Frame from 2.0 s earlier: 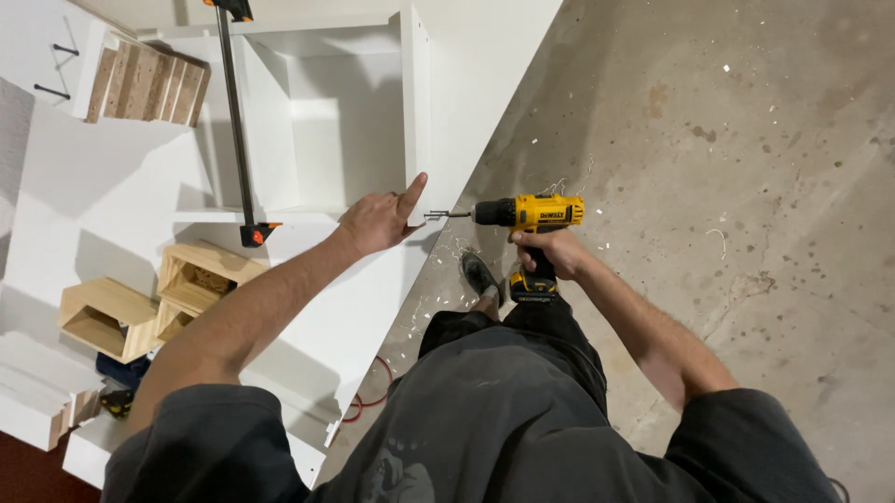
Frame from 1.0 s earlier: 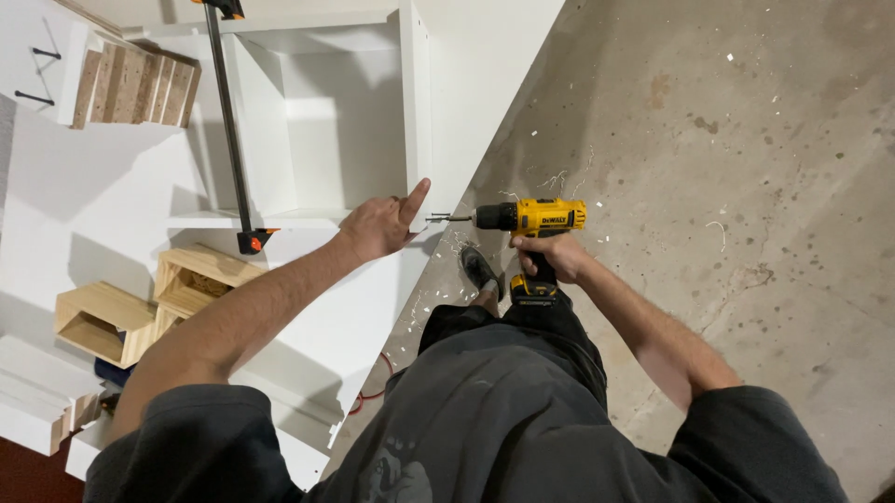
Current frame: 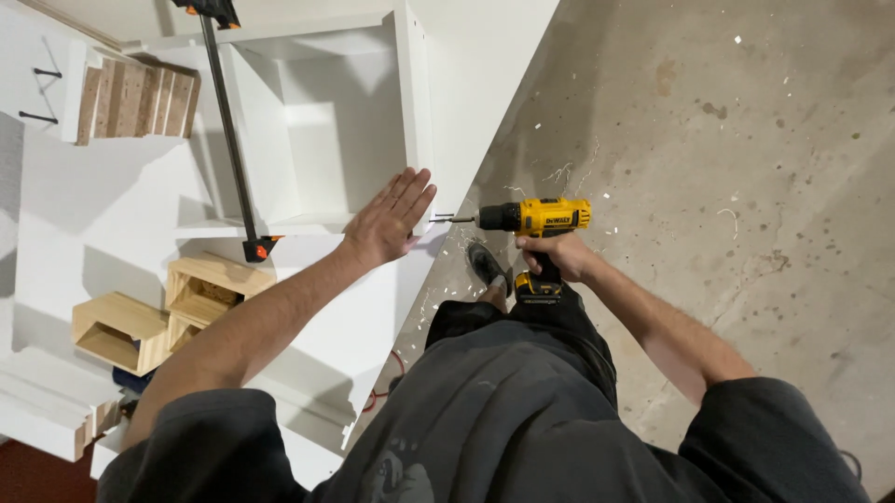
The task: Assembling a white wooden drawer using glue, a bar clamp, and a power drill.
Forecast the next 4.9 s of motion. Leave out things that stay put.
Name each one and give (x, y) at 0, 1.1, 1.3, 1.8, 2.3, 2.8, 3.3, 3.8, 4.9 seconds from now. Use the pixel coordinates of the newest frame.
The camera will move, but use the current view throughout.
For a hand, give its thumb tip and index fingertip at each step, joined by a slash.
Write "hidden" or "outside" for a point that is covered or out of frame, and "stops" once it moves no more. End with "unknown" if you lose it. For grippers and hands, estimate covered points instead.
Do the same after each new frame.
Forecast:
left hand: (423, 224)/(439, 186) (426, 227)/(414, 167) (424, 237)/(412, 166) (420, 233)/(410, 166) (419, 230)/(409, 166) (419, 232)/(410, 166) (423, 233)/(409, 166) (429, 220)/(401, 178) (422, 225)/(405, 225)
right hand: (511, 236)/(534, 266) (507, 236)/(532, 261) (508, 234)/(531, 261) (511, 233)/(530, 261) (508, 233)/(528, 259) (504, 234)/(525, 259) (501, 231)/(524, 256) (504, 233)/(518, 251) (501, 239)/(521, 260)

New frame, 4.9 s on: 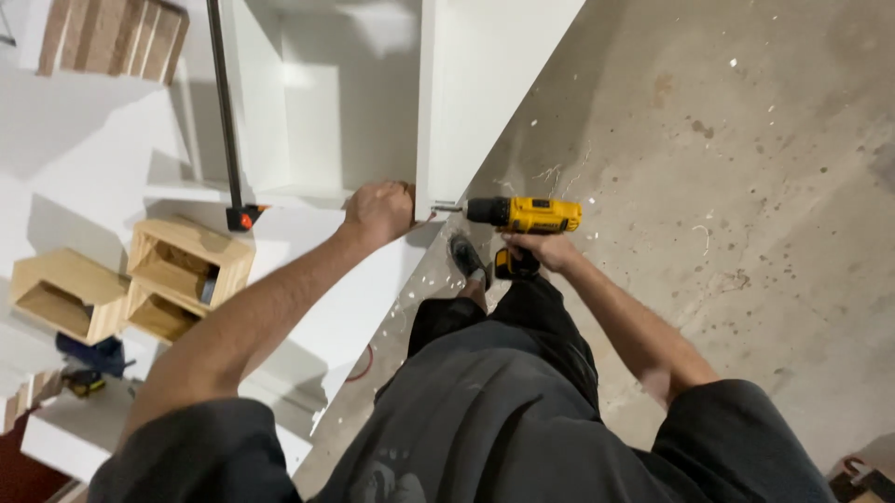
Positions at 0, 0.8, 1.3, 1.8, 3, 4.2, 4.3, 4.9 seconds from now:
yellow and black cordless drill: (530, 215) (553, 243) (555, 276) (544, 246) (552, 210) (544, 205) stops
white wooden drawer: (319, 95) (315, 105) (303, 123) (307, 127) (315, 137) stops
left hand: (416, 216)/(398, 214) (419, 217)/(402, 199) (422, 211)/(407, 195) (426, 212)/(405, 205) stops
right hand: (499, 239)/(517, 262) (517, 260)/(520, 272) (524, 284)/(522, 301) (512, 256)/(522, 280) (525, 228)/(538, 247) (518, 224)/(532, 243) stops

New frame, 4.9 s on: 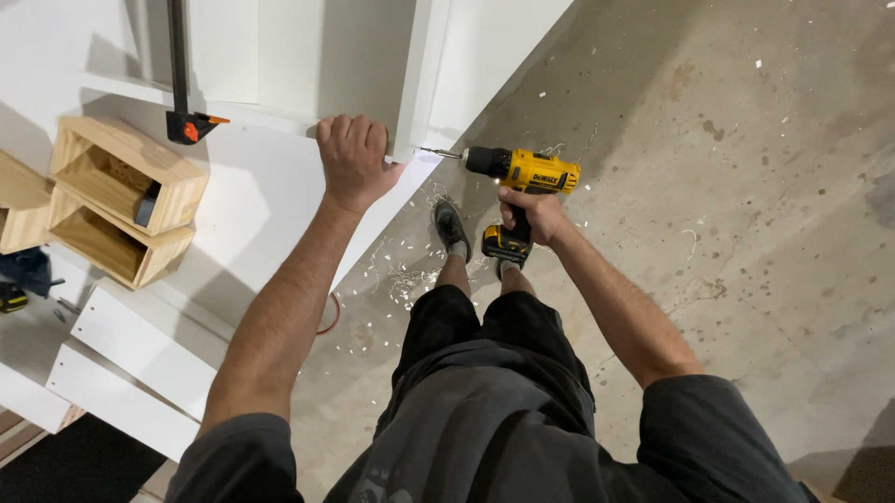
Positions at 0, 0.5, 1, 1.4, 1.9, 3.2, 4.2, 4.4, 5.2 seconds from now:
yellow and black cordless drill: (529, 173) (523, 172) (520, 171) (517, 172) (520, 166) (523, 291) outside outside outside
left hand: (383, 150)/(378, 147) (381, 146)/(376, 148) (379, 148)/(376, 144) (384, 147)/(376, 146) (386, 152)/(373, 148) (412, 187)/(405, 164) (427, 159)/(418, 146) (433, 160)/(419, 149) (434, 172)/(427, 161)
right hand: (497, 186)/(508, 214) (494, 190)/(504, 210) (489, 188)/(500, 214) (485, 191)/(498, 220) (484, 186)/(499, 214) (487, 278)/(489, 290) outside outside outside

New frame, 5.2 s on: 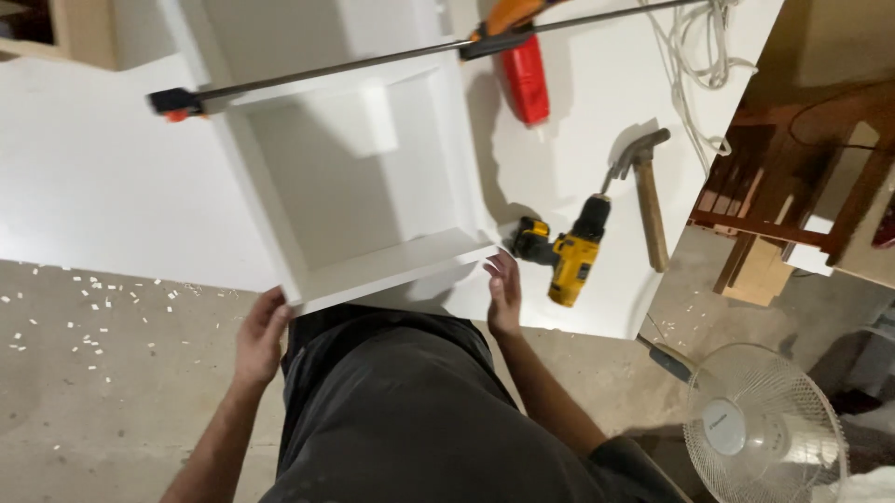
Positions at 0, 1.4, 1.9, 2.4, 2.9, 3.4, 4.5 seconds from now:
white wooden drawer: (350, 147) (355, 147) (349, 160) (346, 160) (345, 150) (339, 151) (322, 254)
black and orange bar clamp: (406, 54) (415, 55) (417, 66) (414, 65) (417, 60) (419, 66) (486, 254)
left hand: (281, 311)/(285, 290) (298, 302)/(292, 293) (277, 294)/(269, 280) (292, 248)/(255, 217) (255, 167)/(224, 135) (238, 171)/(206, 130) (83, 194)/(28, 159)
right hand: (495, 276)/(498, 250) (491, 246)/(485, 232) (478, 256)/(468, 245) (451, 243)/(465, 225) (426, 155)/(449, 139) (438, 158)/(455, 143) (455, 357)/(477, 377)

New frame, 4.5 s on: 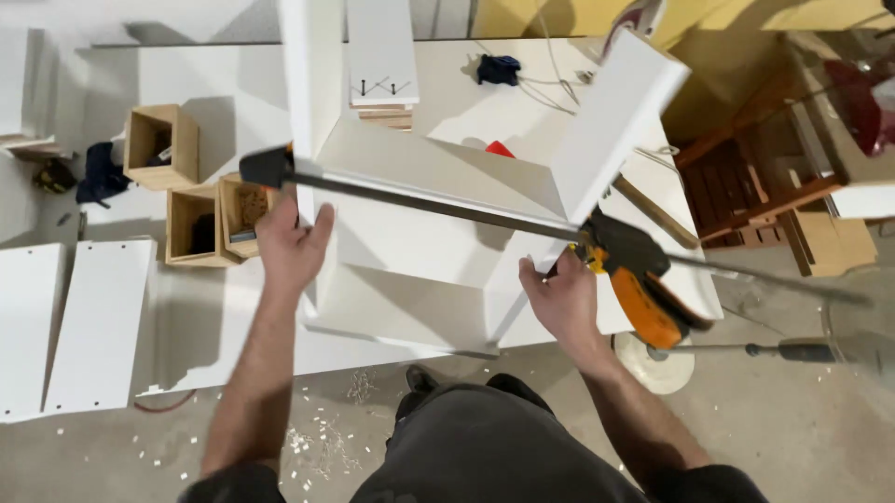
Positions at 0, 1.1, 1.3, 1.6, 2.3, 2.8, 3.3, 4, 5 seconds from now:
white wooden drawer: (427, 231) (412, 283) (410, 264) (404, 246) (398, 227) (403, 241) (400, 224) (405, 227) (403, 230)
black and orange bar clamp: (524, 225) (458, 320) (448, 308) (442, 293) (430, 283) (436, 271) (414, 269) (415, 274) (409, 289)
left hand: (326, 207)/(312, 192) (422, 210)/(435, 203) (426, 205)/(442, 200) (427, 193)/(441, 190) (402, 244)/(405, 232) (388, 292)/(398, 283) (373, 277)/(376, 263) (455, 338)/(458, 329) (314, 203)/(297, 209)
right hand: (525, 263)/(548, 276) (400, 337)/(400, 365) (392, 318)/(390, 346) (395, 308)/(398, 326) (371, 372)/(375, 380) (361, 462)/(365, 471) (417, 431)/(408, 425) (520, 257)/(532, 242) (498, 215)/(511, 220)

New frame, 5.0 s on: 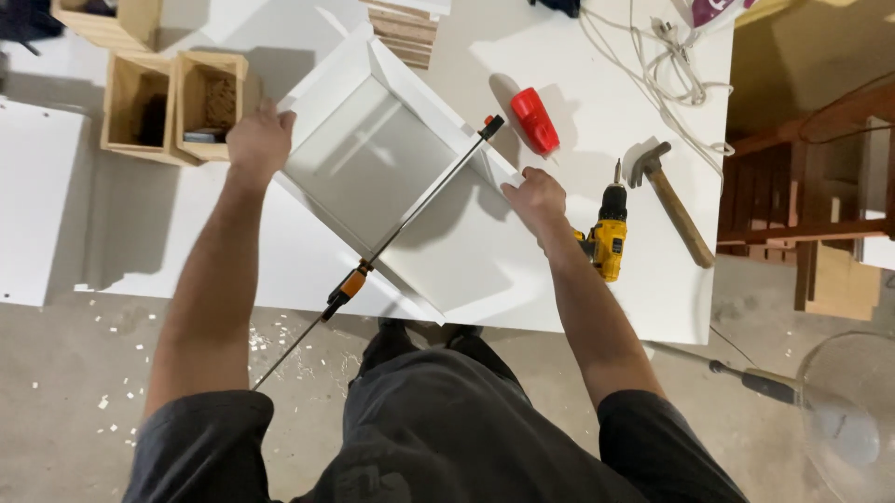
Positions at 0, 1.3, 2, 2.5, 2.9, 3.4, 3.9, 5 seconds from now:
white wooden drawer: (392, 175) (395, 172) (407, 189) (411, 185) (380, 175) (387, 175) (394, 179) (376, 179)
black and orange bar clamp: (385, 245) (387, 247) (381, 250) (360, 213) (327, 203) (338, 212) (378, 243) (379, 250)
left hand: (290, 114)/(270, 116) (295, 117)/(275, 112) (426, 314)/(415, 322) (404, 311)/(404, 310) (374, 310)/(393, 300) (382, 314)/(394, 304) (418, 314)/(409, 323) (405, 322)/(383, 280)
right hand: (506, 185)/(519, 192) (506, 187)/(524, 185) (523, 217)/(535, 214) (576, 202)/(574, 197) (461, 167)/(461, 141) (478, 175)/(477, 163) (532, 215)/(549, 204) (481, 200)/(478, 160)

